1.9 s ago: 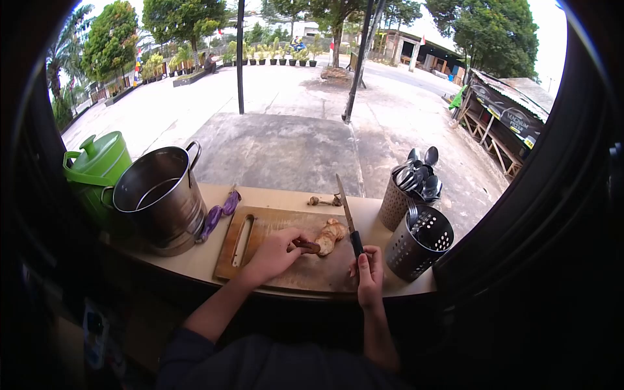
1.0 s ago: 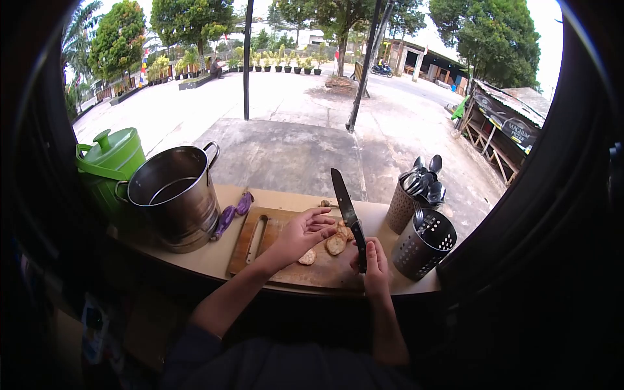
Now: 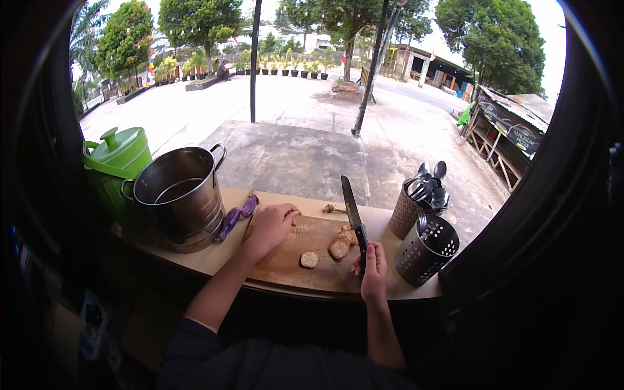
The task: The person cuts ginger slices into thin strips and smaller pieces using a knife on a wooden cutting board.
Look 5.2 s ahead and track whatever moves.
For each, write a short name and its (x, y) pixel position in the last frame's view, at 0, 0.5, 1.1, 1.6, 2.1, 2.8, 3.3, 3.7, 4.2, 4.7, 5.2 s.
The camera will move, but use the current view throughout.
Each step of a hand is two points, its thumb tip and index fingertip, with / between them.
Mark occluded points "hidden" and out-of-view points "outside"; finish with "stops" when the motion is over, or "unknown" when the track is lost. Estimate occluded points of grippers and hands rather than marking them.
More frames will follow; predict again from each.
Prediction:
black-handled kitchen knife: (358, 226) (356, 228) (334, 262) (322, 273) (317, 274) (315, 275) (319, 286) (311, 269) (314, 277) (311, 275) (311, 289)
left hand: (292, 218)/(299, 213) (311, 269)/(311, 253) (308, 271)/(306, 255) (302, 264)/(303, 252) stops
right hand: (370, 245)/(360, 245) (367, 246)/(362, 236) (343, 280)/(344, 261) (330, 295)/(330, 274) (322, 297)/(323, 276) (319, 295)/(322, 277) (324, 307)/(327, 288) (315, 289)/(318, 270) (318, 300)/(322, 280) (316, 301)/(315, 280) (316, 308)/(318, 287)

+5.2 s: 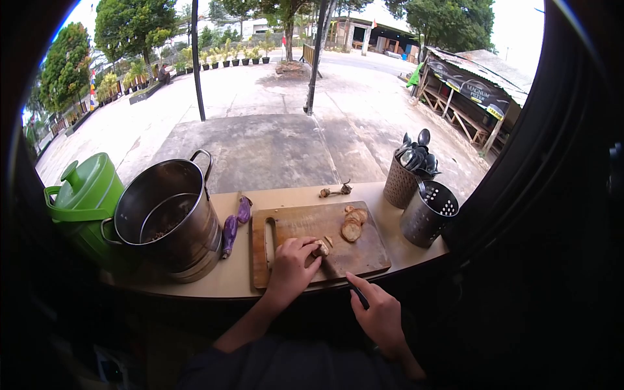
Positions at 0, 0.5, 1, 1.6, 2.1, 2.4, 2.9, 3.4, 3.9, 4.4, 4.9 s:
black-handled kitchen knife: (343, 278) (338, 273) (333, 259) (349, 276) (339, 267) (334, 265) (337, 265) (338, 274) (328, 259) (336, 267) (345, 280)
right hand: (353, 295)/(351, 274) (347, 291)/(345, 271) (340, 276)/(339, 258) (361, 300)/(359, 282) (348, 286)/(345, 267) (346, 288)/(340, 267) (347, 287)/(343, 267) (349, 295)/(346, 276) (337, 280)/(334, 260) (345, 289)/(342, 271) (359, 306)/(356, 287)

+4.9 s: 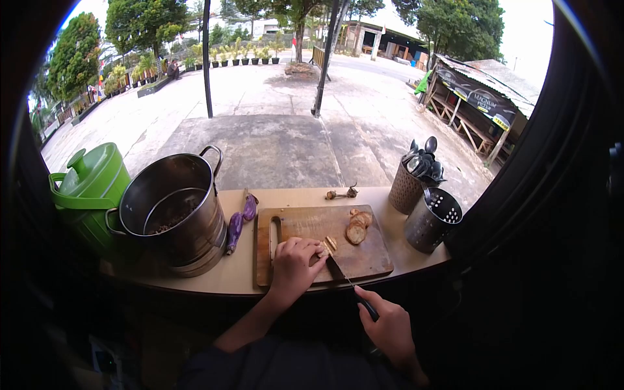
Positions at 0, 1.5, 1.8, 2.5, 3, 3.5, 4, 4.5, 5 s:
black-handled kitchen knife: (348, 282) (334, 264) (336, 263) (340, 276) (328, 257) (342, 275) (334, 267) (347, 268) (339, 276)
right hand: (361, 308)/(359, 289) (340, 291)/(338, 270) (344, 284)/(344, 265) (348, 298)/(347, 279) (336, 277)/(334, 260) (351, 297)/(350, 279) (343, 292)/(340, 272) (352, 287)/(353, 269) (347, 298)/(346, 280)

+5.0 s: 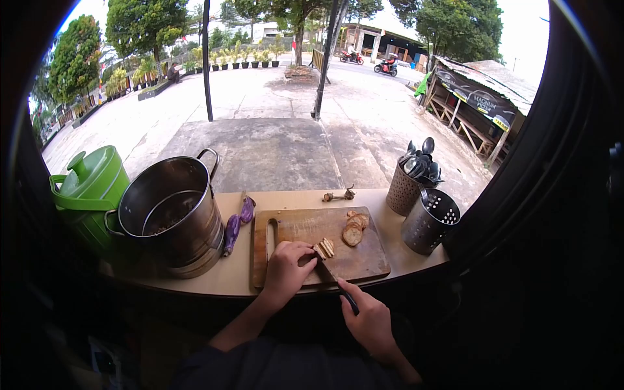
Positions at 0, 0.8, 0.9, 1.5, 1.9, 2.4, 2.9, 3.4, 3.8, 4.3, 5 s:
black-handled kitchen knife: (334, 278) (332, 274) (329, 270) (335, 272) (344, 282) (331, 273) (334, 277) (332, 278) (326, 271) (322, 262) (329, 275)
right hand: (343, 300)/(342, 281) (339, 294)/(337, 275) (337, 291)/(335, 273) (341, 291)/(340, 274) (353, 304)/(353, 286) (339, 291)/(338, 274) (340, 291)/(339, 271) (340, 299)/(339, 280) (334, 289)/(332, 270) (329, 281)/(328, 265) (337, 296)/(336, 278)

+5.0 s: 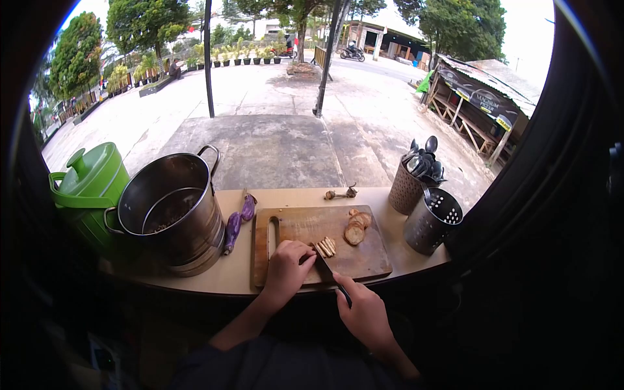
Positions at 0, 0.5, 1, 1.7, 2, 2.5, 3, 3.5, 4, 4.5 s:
black-handled kitchen knife: (331, 274) (337, 274) (332, 278) (325, 262) (339, 280) (358, 281) (352, 287) (352, 280) stops
right hand: (338, 295)/(338, 277) (342, 292)/(343, 275) (340, 297)/(339, 280) (330, 280)/(331, 265) (348, 300)/(347, 283) (363, 297)/(365, 279) (365, 305)/(362, 288) (363, 299)/(362, 282) stops

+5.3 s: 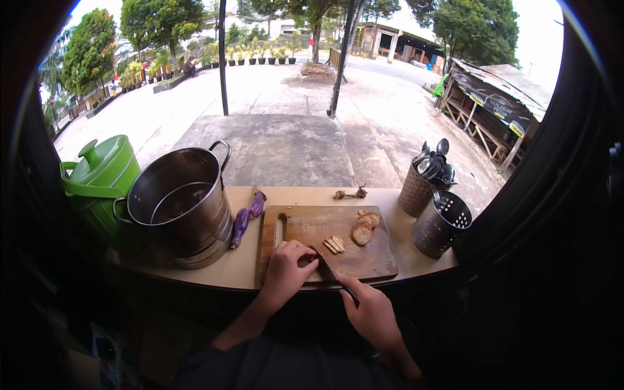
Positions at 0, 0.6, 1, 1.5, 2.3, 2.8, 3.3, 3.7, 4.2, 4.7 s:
black-handled kitchen knife: (334, 276) (347, 282) (344, 284) (341, 284) (340, 284) (339, 287) (331, 282) (337, 283) stops
right hand: (342, 294)/(341, 278) (356, 302)/(355, 284) (353, 304)/(352, 286) (351, 305)/(350, 287) (351, 304)/(349, 287) (349, 307)/(347, 288) (338, 298)/(337, 281) (348, 303)/(347, 286) stops

